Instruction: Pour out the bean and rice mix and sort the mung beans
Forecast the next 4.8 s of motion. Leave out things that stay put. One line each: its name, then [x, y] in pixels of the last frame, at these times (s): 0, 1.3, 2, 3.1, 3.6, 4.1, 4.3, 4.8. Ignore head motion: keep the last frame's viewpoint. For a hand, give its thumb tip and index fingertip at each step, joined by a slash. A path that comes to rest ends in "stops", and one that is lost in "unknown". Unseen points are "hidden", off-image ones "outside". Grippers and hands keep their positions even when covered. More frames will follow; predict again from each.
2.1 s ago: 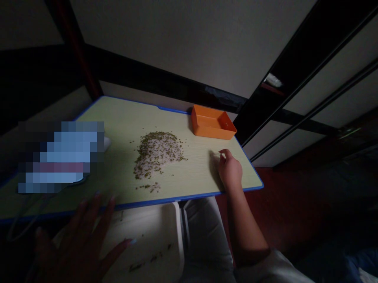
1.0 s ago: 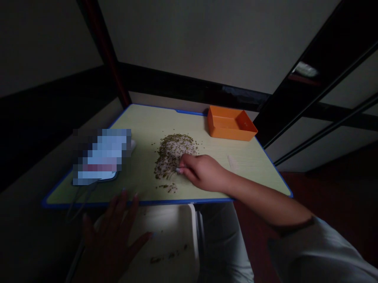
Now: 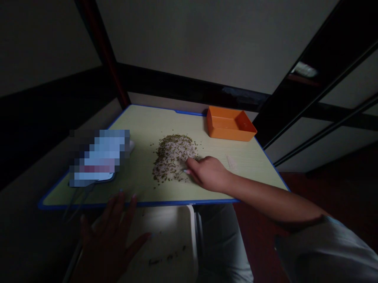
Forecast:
clear plastic protractor: [185, 173] [171, 172] [170, 173] [159, 183] [159, 188] [159, 189] [158, 190] [161, 187]
left hand: [144, 226]/[135, 200] [141, 232]/[129, 201] [145, 233]/[130, 201] [146, 234]/[128, 199] [143, 241]/[127, 201] [134, 238]/[126, 203] [135, 238]/[127, 203] [137, 236]/[128, 202]
right hand: [187, 171]/[190, 167] [175, 171]/[174, 169] [175, 171]/[174, 168] [160, 178]/[163, 173] [161, 184]/[161, 181] [162, 186]/[164, 182] [162, 185]/[164, 182] [165, 182]/[164, 179]

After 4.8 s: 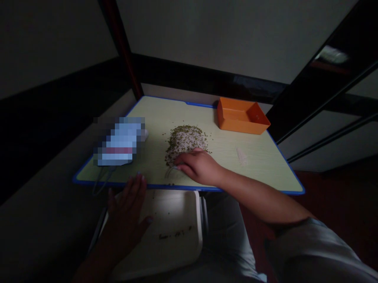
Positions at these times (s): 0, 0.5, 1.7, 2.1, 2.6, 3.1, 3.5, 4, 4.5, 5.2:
clear plastic protractor: [172, 172] [176, 175] [179, 169] [176, 169] [177, 173] [181, 168] [173, 172] [172, 176] [198, 145] [181, 159]
right hand: [176, 168]/[175, 165] [178, 171]/[179, 170] [182, 164]/[182, 162] [179, 165]/[179, 163] [179, 169]/[179, 169] [185, 164]/[186, 164] [177, 169]/[177, 166] [174, 174]/[176, 172] [200, 141]/[202, 144] [179, 155]/[182, 154]

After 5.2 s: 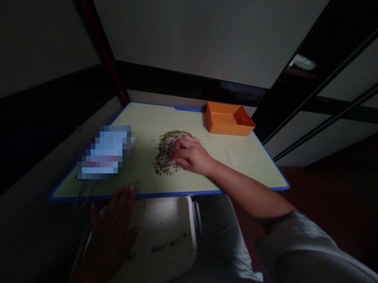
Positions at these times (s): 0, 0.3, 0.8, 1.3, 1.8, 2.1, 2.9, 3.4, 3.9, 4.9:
clear plastic protractor: [171, 166] [174, 169] [182, 166] [184, 173] [187, 176] [187, 181] [203, 159] [199, 155] [204, 153] [209, 162]
right hand: [169, 161]/[173, 161] [173, 165]/[178, 164] [181, 160]/[185, 162] [184, 169]/[196, 169] [185, 170]/[195, 171] [181, 177]/[192, 177] [199, 151]/[208, 156] [200, 151]/[206, 156] [204, 149]/[210, 152] [207, 157]/[213, 162]

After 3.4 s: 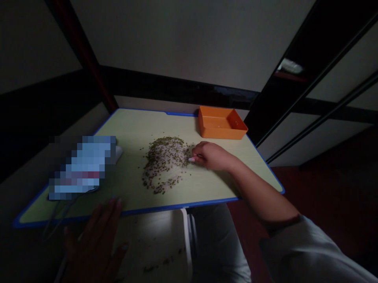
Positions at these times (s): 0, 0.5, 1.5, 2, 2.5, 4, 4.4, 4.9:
clear plastic protractor: [191, 163] [197, 160] [202, 170] [197, 178] [203, 178] [196, 189] [192, 193] [188, 188]
left hand: [123, 237]/[120, 207] [121, 235]/[119, 206] [124, 237]/[119, 208] [121, 235]/[118, 206] [122, 234]/[119, 206] [122, 233]/[122, 202] [128, 224]/[125, 196] unknown
right hand: [192, 159]/[199, 163] [196, 156]/[203, 160] [200, 164]/[207, 169] [194, 172]/[204, 175] [200, 173]/[207, 175] [192, 183]/[201, 185] [187, 187]/[198, 189] [183, 184]/[198, 186]

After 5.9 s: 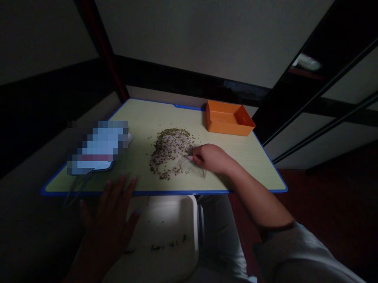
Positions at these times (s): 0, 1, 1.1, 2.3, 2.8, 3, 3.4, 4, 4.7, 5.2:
clear plastic protractor: [190, 165] [200, 173] [201, 172] [200, 173] [195, 177] [198, 173] [199, 177] [197, 179] [186, 184] [192, 165]
right hand: [191, 158]/[196, 162] [197, 168]/[206, 172] [198, 167]/[207, 170] [196, 168]/[207, 172] [191, 171]/[205, 172] [194, 168]/[207, 171] [195, 172]/[208, 173] [193, 173]/[207, 173] [183, 179]/[198, 178] [191, 159]/[202, 164]

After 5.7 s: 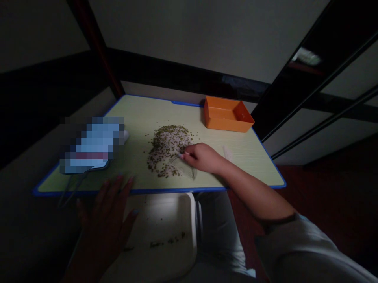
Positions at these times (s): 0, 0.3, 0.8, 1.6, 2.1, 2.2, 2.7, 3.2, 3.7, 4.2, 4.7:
clear plastic protractor: [182, 164] [189, 165] [196, 170] [201, 166] [200, 165] [200, 166] [200, 167] [196, 170] stops
right hand: [181, 157]/[190, 163] [187, 158]/[202, 160] [194, 164]/[205, 168] [200, 160]/[209, 164] [197, 159]/[207, 163] [197, 160]/[207, 164] [198, 162]/[207, 166] [194, 164]/[206, 166] stops

